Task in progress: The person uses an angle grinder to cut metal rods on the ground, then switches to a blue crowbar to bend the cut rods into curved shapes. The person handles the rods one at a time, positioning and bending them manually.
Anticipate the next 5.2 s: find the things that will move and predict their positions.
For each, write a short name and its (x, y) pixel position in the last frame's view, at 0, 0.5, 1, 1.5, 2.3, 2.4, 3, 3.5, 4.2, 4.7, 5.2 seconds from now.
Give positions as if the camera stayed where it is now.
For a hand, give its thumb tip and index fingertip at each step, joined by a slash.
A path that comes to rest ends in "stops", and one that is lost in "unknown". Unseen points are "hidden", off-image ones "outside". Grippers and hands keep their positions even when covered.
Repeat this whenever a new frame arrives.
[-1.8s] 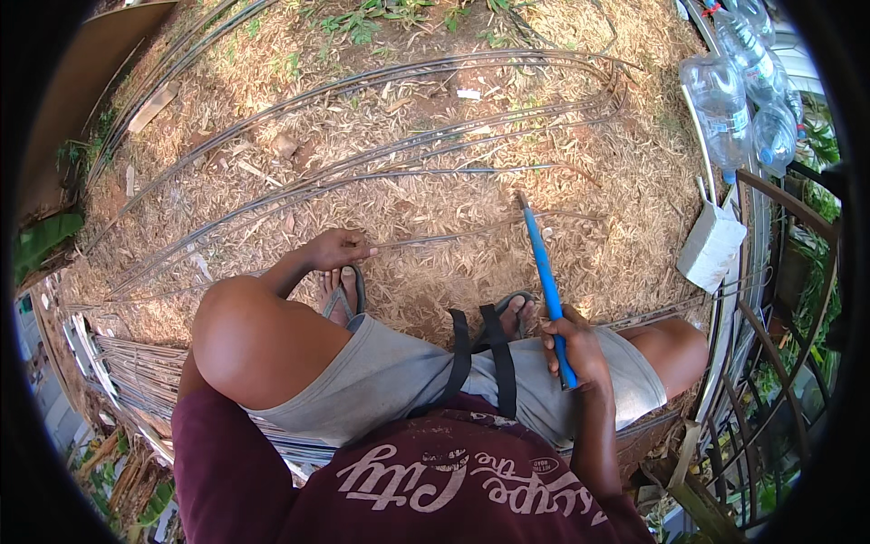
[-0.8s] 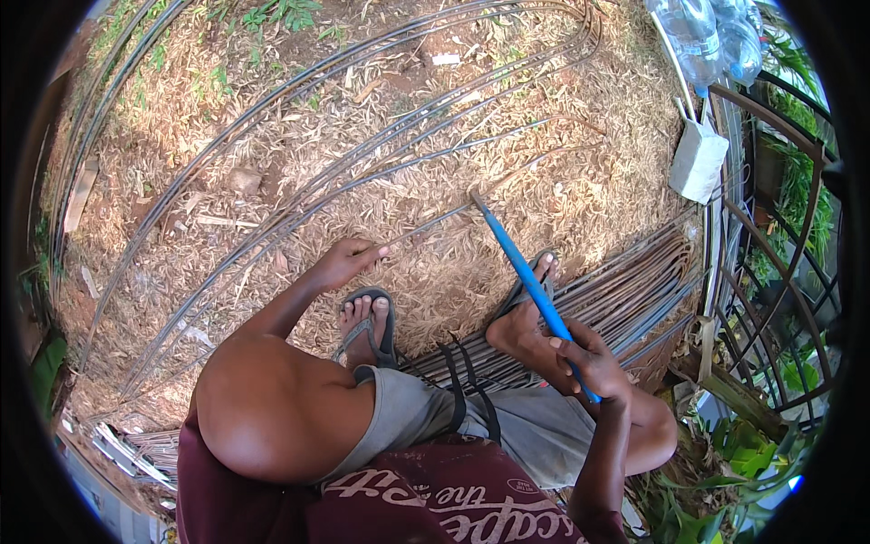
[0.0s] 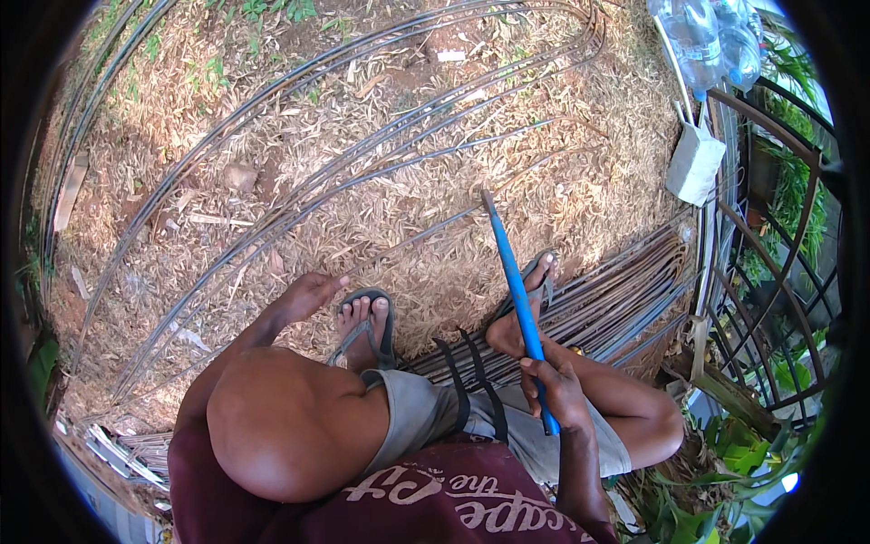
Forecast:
blue-handled rebar bending crowbar: (522, 307) (490, 311) (466, 291) (480, 195) (592, 205) (646, 181) (630, 94) (611, 142) (611, 120) (484, 312) (478, 336)
long thin rusty metal rod: (340, 277) (332, 262) (314, 247) (261, 159) (418, 146) (419, 178) (408, 227) (417, 242) (288, 249) (345, 271) (360, 271)
left hand: (346, 278)/(326, 306) (343, 274)/(338, 279) (324, 253)/(310, 282) (253, 180)/(249, 202) (493, 146)/(470, 179) (506, 178)/(482, 209) (497, 239)/(483, 263) (487, 241)/(470, 253) (311, 266)/(306, 281) (344, 281)/(338, 293) (353, 284)/(349, 295)
right hand: (525, 361)/(519, 360) (480, 343)/(476, 354) (443, 339)/(444, 343) (469, 267)/(472, 267) (557, 279)/(565, 296) (602, 235)/(604, 253) (602, 121)/(606, 130) (587, 163)/(596, 169) (586, 139)/(592, 142) (509, 357)/(520, 362) (506, 380)/(492, 351)

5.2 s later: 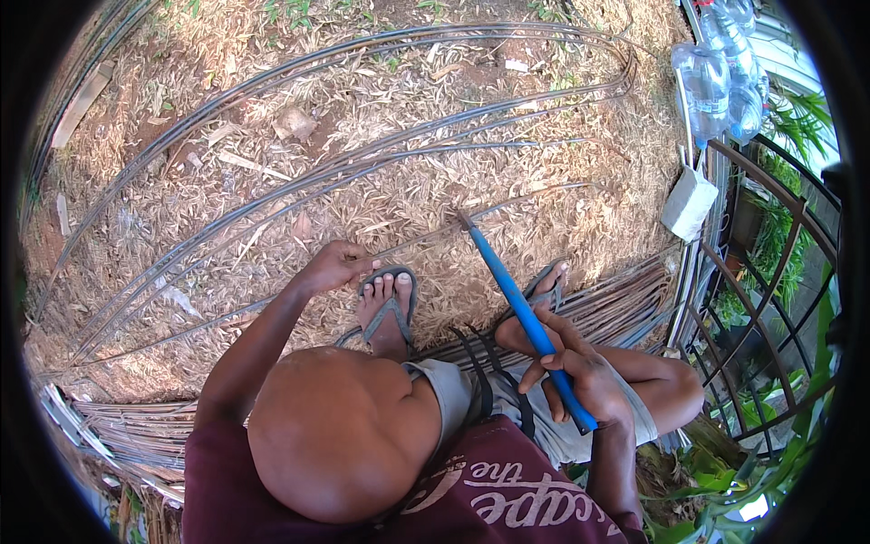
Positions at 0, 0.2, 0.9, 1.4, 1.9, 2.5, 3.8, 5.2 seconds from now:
blue-handled rebar bending crowbar: (526, 317) (530, 313) (562, 207) (522, 176) (368, 229) (384, 264) (664, 258) (721, 208)
long thin rusty metal rod: (364, 260) (368, 255) (353, 241) (347, 240) (364, 225) (364, 225) (364, 225) outside
left hand: (378, 263)/(370, 275) (378, 261)/(369, 273) (376, 254)/(359, 266) (371, 252)/(354, 262) (228, 247)/(308, 187) (314, 328)/(321, 339) (490, 178)/(466, 166) (758, 92)/(717, 63)
right hand: (555, 357)/(534, 334) (597, 355)/(547, 319) (605, 157)/(597, 196) (462, 139)/(497, 189) (338, 249)/(343, 252) (303, 295)/(312, 256) (690, 252)/(666, 261) (684, 288)/(687, 266)

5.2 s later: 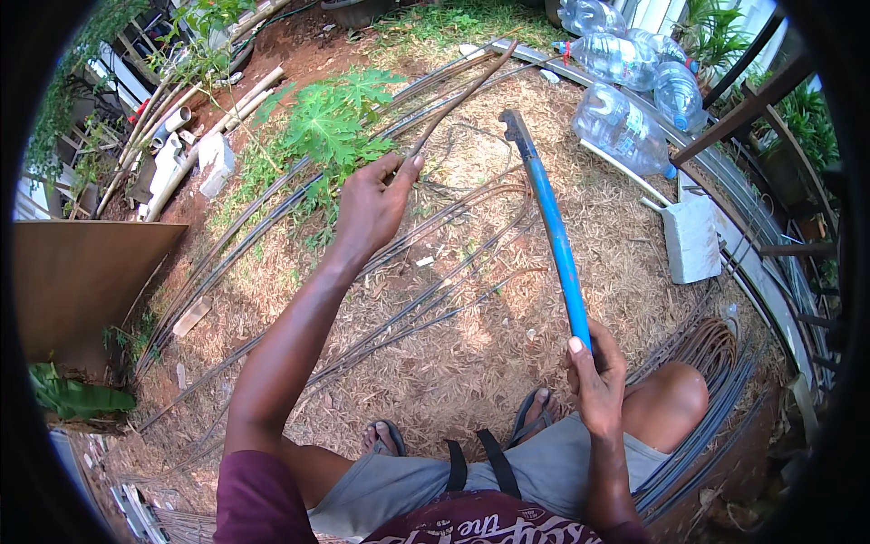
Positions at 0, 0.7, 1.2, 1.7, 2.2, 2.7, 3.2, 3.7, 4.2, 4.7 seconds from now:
blue-handled rebar bending crowbar: (559, 245) (610, 313) (605, 349) (554, 273) (621, 230) (627, 321) (624, 280) (642, 283) (619, 307) (629, 296)
long thin rusty metal rod: (370, 218) (443, 311) (435, 383) (381, 284) (373, 286) (443, 383) (405, 258) (433, 351) (427, 316) (419, 308)
left hand: (419, 162)/(411, 178) (505, 288)/(492, 292) (518, 323)/(507, 322) (464, 202)/(449, 215) (461, 189)/(444, 219) (538, 304)/(523, 326) (491, 194)/(462, 244) (531, 264)/(505, 302) (516, 255)/(488, 290) (512, 244)/(483, 285)
right hand: (570, 349)/(576, 324) (646, 369)/(655, 353) (634, 382)/(631, 358) (616, 357)/(607, 320) (703, 319)/(684, 309) (694, 345)/(667, 371) (708, 394)/(687, 393) (714, 297)/(703, 317) (701, 351)/(689, 371) (727, 319)/(711, 348)

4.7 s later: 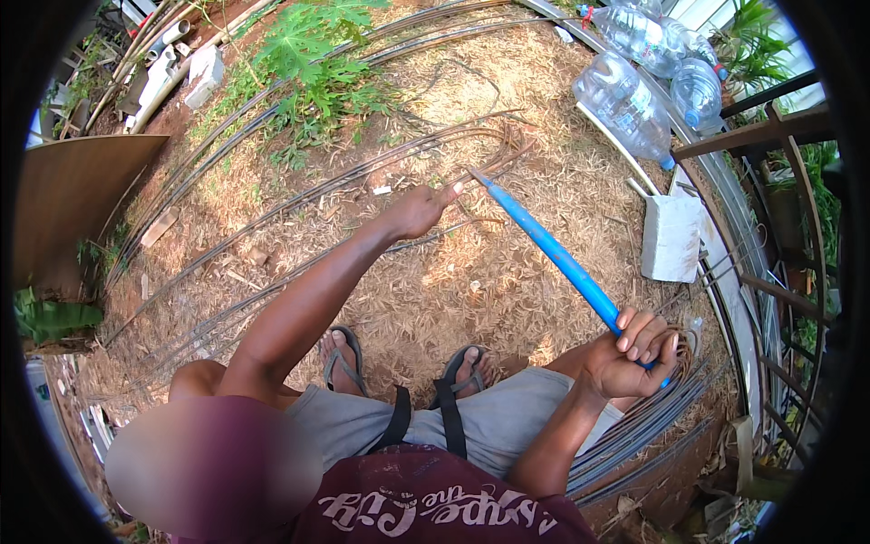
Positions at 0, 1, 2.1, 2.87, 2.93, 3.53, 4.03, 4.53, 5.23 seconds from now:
blue-handled rebar bending crowbar: (574, 273) (548, 286) (567, 272) (558, 278) (561, 279) (554, 274) (559, 264) (571, 244) (525, 302)
long thin rusty metal rod: (374, 238) (382, 305) (373, 279) (375, 318) (375, 322) (382, 315) (385, 314) (385, 314) (374, 314)
left hand: (463, 186)/(426, 224) (466, 270)/(461, 274) (453, 236)/(442, 249) (472, 277)/(463, 285) (473, 281)/(464, 289) (475, 298)/(473, 293) (578, 287)/(575, 276) (589, 256)/(588, 254) (408, 315)/(402, 294)
right hand: (681, 337)/(653, 363) (611, 299)/(598, 319) (648, 295)/(627, 312) (625, 272)/(610, 288) (625, 270)/(609, 286) (614, 264)/(600, 279) (616, 241)/(608, 258) (632, 208)/(628, 222) (547, 331)/(538, 319)

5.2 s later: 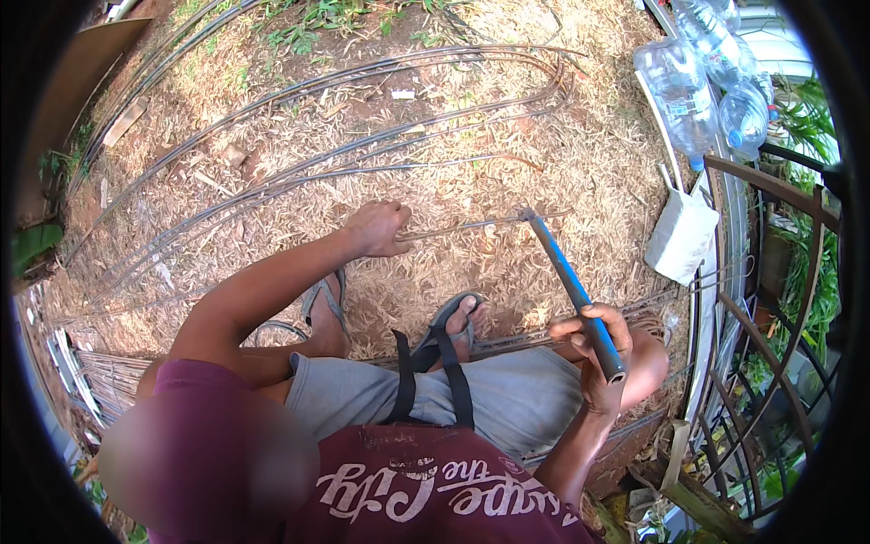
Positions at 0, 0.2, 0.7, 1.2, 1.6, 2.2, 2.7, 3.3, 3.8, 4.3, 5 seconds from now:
blue-handled rebar bending crowbar: (574, 287) (576, 288) (545, 239) (485, 88) (538, 11) outside (384, 27) (473, 72) (646, 226) (640, 184) (504, 204)
long thin rusty metal rod: (370, 242) (363, 246) (321, 200) (117, 116) hidden hidden hidden (43, 233) (266, 276) (320, 258) (308, 256)
long metal rod with curved rusty tip: (347, 173) (347, 173) (347, 173) (347, 173) (347, 173) (347, 173) (347, 173) (347, 173) (347, 173) (347, 173) (324, 178)
left hand: (406, 246)/(401, 220) (389, 259)/(383, 236) (361, 190)/(357, 181) (187, 73)/(193, 67) (94, 88)/(113, 83) unknown
right hand: (592, 328)/(582, 309) (623, 345)/(597, 324) (539, 347)/(538, 299) (530, 230)/(544, 221) (576, 187)/(577, 190) (392, 250)/(405, 249) (326, 319)/(339, 321) (400, 257)/(411, 263) (553, 259)/(547, 276) (549, 259)/(551, 276) (484, 261)/(491, 279)

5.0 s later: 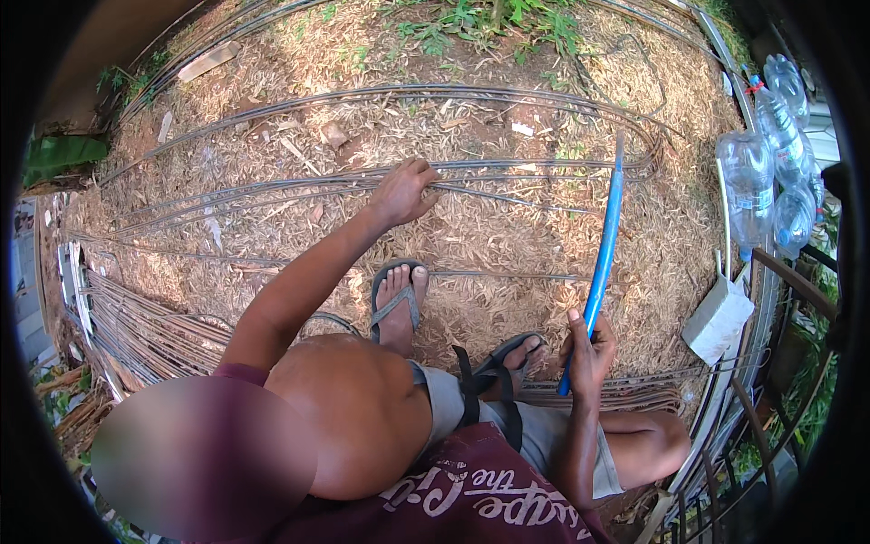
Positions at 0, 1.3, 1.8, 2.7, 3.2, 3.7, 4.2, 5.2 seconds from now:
blue-handled rebar bending crowbar: (604, 265) (611, 245) (636, 224) (615, 207) (573, 288) (574, 258) (574, 267) (600, 292)
long metal rod with curved rusty tip: (421, 186) (428, 85) (400, 39) (377, 30) (323, 193) (306, 157) (465, 170) (467, 266)
left hand: (436, 197)/(434, 178) (453, 95)/(425, 106) (432, 45)/(390, 63) (428, 45)/(362, 59) (334, 204)/(332, 201) (322, 161)/(319, 155) (490, 175)/(477, 170) (481, 272)/(470, 267)
right hand: (574, 312)/(574, 329) (570, 319)/(563, 330) (548, 312)/(534, 328) (522, 261)/(517, 291) (545, 321)/(549, 343) (541, 315)/(550, 327) (546, 307)/(549, 329) (577, 299)/(570, 318)

